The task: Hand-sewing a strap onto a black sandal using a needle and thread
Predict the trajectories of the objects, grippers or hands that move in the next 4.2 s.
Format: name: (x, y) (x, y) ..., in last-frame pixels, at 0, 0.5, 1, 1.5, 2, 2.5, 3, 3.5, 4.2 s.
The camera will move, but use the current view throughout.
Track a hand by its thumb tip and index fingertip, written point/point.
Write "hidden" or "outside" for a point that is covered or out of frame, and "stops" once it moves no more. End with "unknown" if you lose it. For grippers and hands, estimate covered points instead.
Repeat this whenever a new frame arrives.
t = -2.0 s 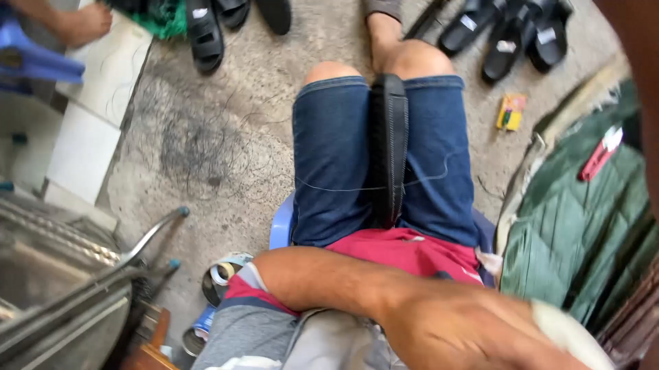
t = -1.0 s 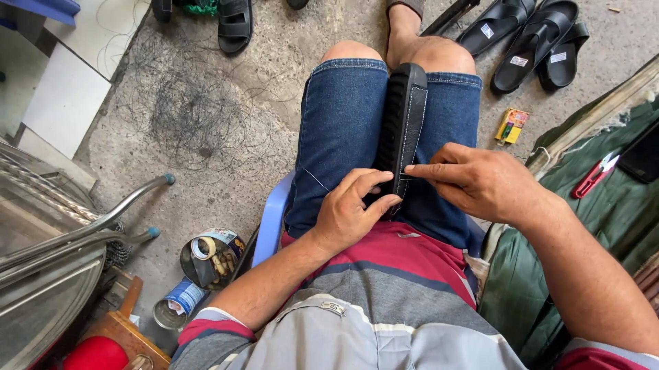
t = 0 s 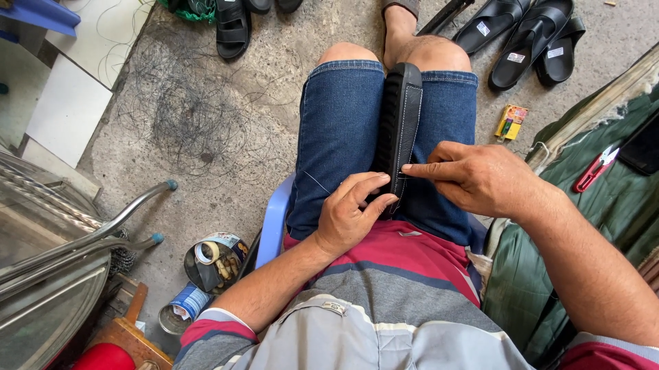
black sandal with white stitching: (397, 139) (399, 133) (399, 128) (390, 148) (389, 152) (395, 134) (398, 130) stops
left hand: (391, 199)/(386, 178) (396, 199)/(393, 181) (393, 196)/(389, 177) (393, 215)/(384, 184) (383, 215)/(368, 185) (384, 201)/(371, 172) (389, 200)/(377, 172) (392, 203)/(384, 176) (395, 207)/(391, 179)
right hand: (438, 180)/(405, 166) (432, 181)/(407, 168) (415, 173)/(403, 165) (408, 188)/(396, 174) (391, 200)/(384, 173) (444, 186)/(418, 166) (426, 181)/(400, 163) (422, 178)/(400, 163) (410, 174)/(404, 167)

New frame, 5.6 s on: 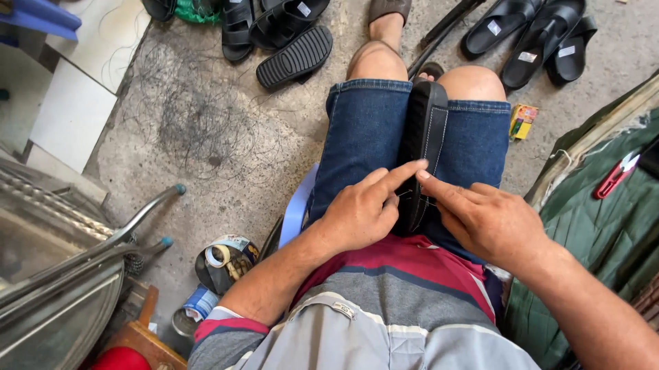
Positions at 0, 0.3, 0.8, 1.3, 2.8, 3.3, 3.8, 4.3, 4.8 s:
black sandal with white stitching: (422, 154) (430, 154) (433, 156) (430, 159) (434, 160) (434, 160) (435, 158) stops
metal sewing awl needle: hidden (467, 176) (447, 173) (432, 203) (455, 188) (444, 197) (433, 188) stops
thin white thread: (406, 193) (449, 198) (436, 188) (429, 213) (423, 193) (374, 190) (410, 194) stops
left hand: (393, 201)/(418, 165) (412, 200)/(426, 169) (433, 189)/(436, 183) (423, 222)/(424, 218) (403, 208)/(414, 185) (329, 155)/(330, 150) (419, 209)/(423, 160) (416, 209)/(426, 160) (417, 208)/(429, 158)
right hand: (445, 212)/(423, 180) (503, 202)/(483, 164) (448, 196)/(457, 144) (439, 216)/(446, 196) (442, 188)/(442, 183) (476, 211)/(449, 194) (466, 197)/(436, 182) (459, 203)/(439, 184) (455, 191)/(436, 185)

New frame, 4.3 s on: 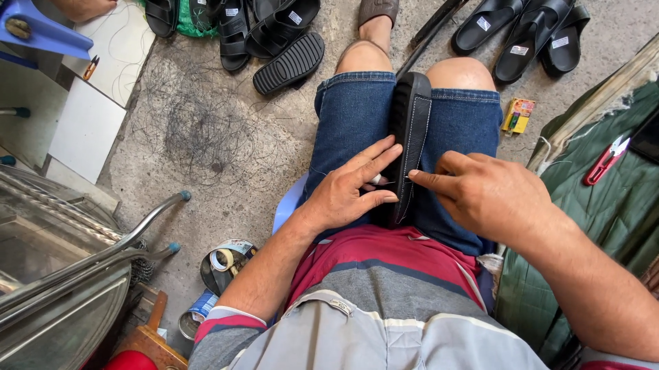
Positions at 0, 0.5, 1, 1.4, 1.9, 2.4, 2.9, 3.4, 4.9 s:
metal sewing awl needle: (409, 178) (406, 177) (403, 177) (396, 174) (402, 175) (424, 176) (448, 177) (420, 163) (435, 170)
thin white thread: (385, 184) (382, 183) (385, 185) (376, 192) (397, 180) (418, 180) (442, 181) (413, 185) (413, 189)
left hand: (393, 199)/(397, 149) (394, 198)/(401, 147) (397, 200)/(395, 141) (350, 204)/(353, 204) (389, 189)/(384, 165) (383, 187)/(420, 156) (418, 181)/(421, 172) (404, 189)/(408, 181) (374, 197)/(381, 193)
right hand: (434, 192)/(414, 173) (430, 180)/(410, 174) (420, 181)/(413, 173) (421, 187)/(402, 169) (423, 190)/(411, 159) (462, 198)/(429, 156) (468, 200)/(451, 152) (423, 179)/(411, 153) (428, 172)/(427, 163)

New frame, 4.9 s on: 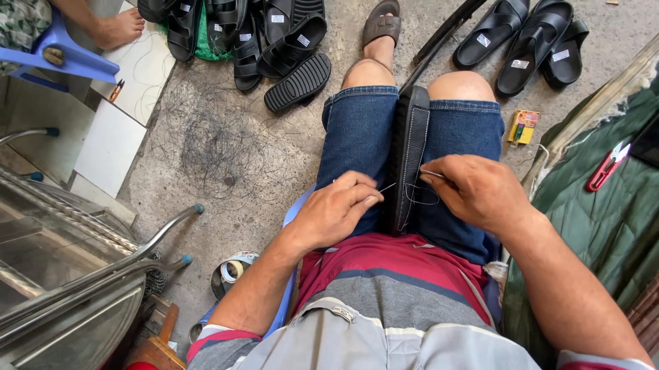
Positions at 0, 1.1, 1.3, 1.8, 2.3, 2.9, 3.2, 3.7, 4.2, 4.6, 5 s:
metal sewing awl needle: (431, 174) (445, 181) (412, 182) (408, 177) (408, 177) (405, 176) (403, 174) (399, 171) (405, 173) (426, 169) (448, 164)
thin white thread: (412, 193) (373, 181) (327, 194) (327, 194) (327, 194) (327, 194) (327, 194) (388, 207) (401, 178) (420, 185) (442, 192)
left hand: (373, 200)/(380, 197) (307, 157)/(311, 148) (364, 182)/(364, 164) (398, 203)/(391, 179) (400, 202)/(395, 182) (399, 202)/(391, 179) (404, 209)/(395, 181) (380, 197)/(391, 194) (397, 189)/(392, 165) (385, 186)/(420, 153) (413, 189)/(418, 151)
right hand: (425, 176)/(424, 168) (468, 199)/(442, 177) (441, 198)/(413, 178) (441, 184)/(409, 171) (433, 194)/(413, 173) (421, 177)/(409, 170) (421, 179)/(416, 171) (426, 181)/(409, 159) (422, 185)/(413, 161) (446, 202)/(415, 160) (487, 189)/(457, 143)

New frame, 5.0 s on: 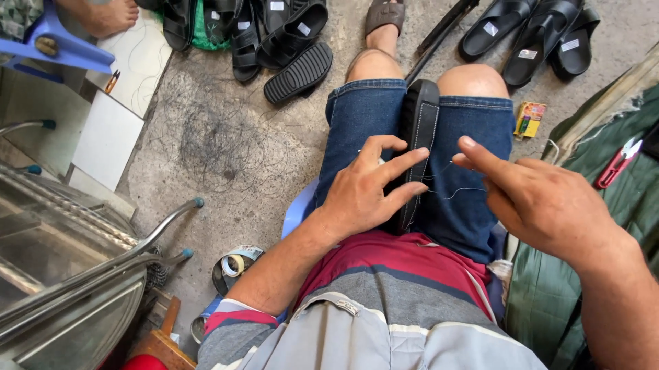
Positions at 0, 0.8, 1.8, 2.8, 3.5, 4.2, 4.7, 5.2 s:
metal sewing awl needle: (455, 164) (423, 173) (449, 177) (450, 174) (423, 170) (423, 172) (422, 168) (411, 163)
thin white thread: (448, 194) (416, 190) (424, 190) (409, 180) (340, 163) (340, 163) (340, 163) (391, 181)
left hand: (418, 191)/(424, 152) (402, 195)/(406, 191) (382, 187)/(387, 186) (364, 181)/(385, 172) (409, 190)/(411, 147) (410, 194)/(416, 140) (415, 193)/(417, 137) (365, 189)/(366, 188)
right hand: (495, 190)/(464, 144) (430, 186)/(427, 156) (443, 182)/(443, 174) (455, 197)/(442, 173) (457, 179)/(426, 163) (453, 186)/(428, 168) (437, 171)/(428, 165) (432, 177)/(424, 163)

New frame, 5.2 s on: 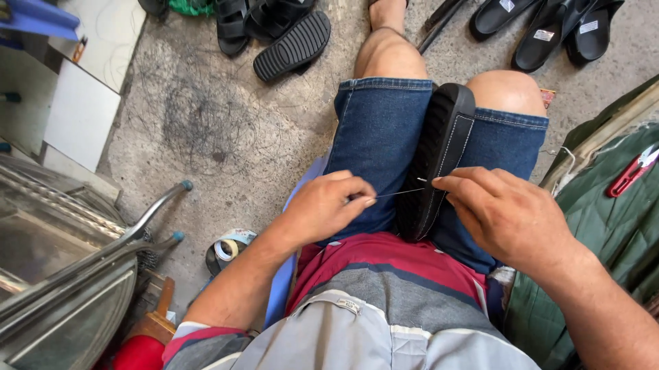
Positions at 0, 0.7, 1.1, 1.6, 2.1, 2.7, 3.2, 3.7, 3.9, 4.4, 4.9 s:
metal sewing awl needle: (424, 180) (428, 183) (452, 182) (482, 180) (472, 162) (440, 191) (451, 186) (462, 180) (458, 180) (460, 174) (472, 186)
thin white thread: (399, 192) (422, 186) (445, 192) (476, 200) (456, 187) (434, 205) (454, 204) (441, 196) (406, 191) (403, 190) (436, 187)
left hand: (371, 201)/(372, 198) (412, 196)/(411, 179) (401, 194)/(448, 155) (450, 215)/(461, 176) (445, 191)/(451, 185) (425, 214)/(429, 209) (420, 216)/(430, 203) (388, 217)/(399, 221) (359, 191)/(390, 182) (417, 219)/(415, 160) (384, 193)/(400, 173)
right hand: (447, 197)/(439, 181) (449, 199)/(438, 169) (470, 214)/(443, 176) (521, 213)/(495, 172) (475, 189)/(469, 152) (446, 201)/(449, 182) (654, 150)/outside (452, 181)/(453, 170) (449, 176)/(449, 165) (449, 175)/(450, 165) (460, 201)/(457, 180)

